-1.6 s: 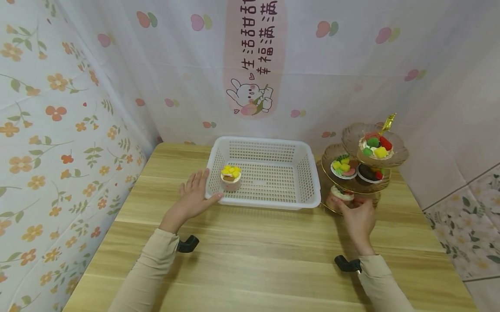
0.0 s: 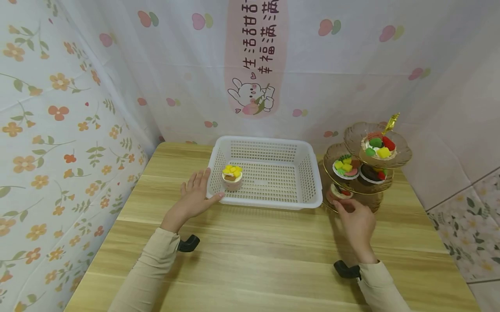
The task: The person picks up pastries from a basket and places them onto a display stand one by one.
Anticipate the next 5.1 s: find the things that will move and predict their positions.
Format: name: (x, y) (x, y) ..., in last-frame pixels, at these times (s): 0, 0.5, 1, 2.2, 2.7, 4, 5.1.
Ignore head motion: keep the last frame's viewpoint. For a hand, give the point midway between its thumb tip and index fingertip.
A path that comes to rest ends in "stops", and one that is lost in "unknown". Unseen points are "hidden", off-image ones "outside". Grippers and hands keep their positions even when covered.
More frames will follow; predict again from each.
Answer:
cupcake with yellow mango cubes: (232, 178) (232, 178) (232, 178) (245, 154) (280, 172) (369, 208) (361, 202)
right hand: (341, 202) (278, 166) (239, 167) (249, 151) (288, 169) (381, 210) (374, 201)

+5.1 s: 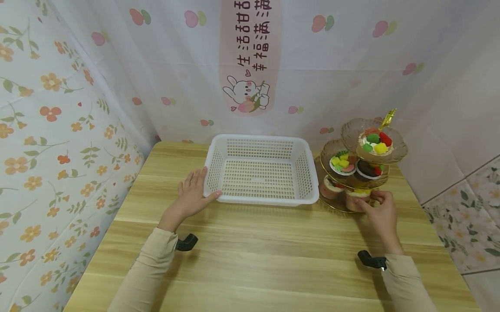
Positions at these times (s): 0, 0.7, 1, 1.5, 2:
right hand: (370, 196) (369, 196) (370, 196) (367, 205) (363, 205)

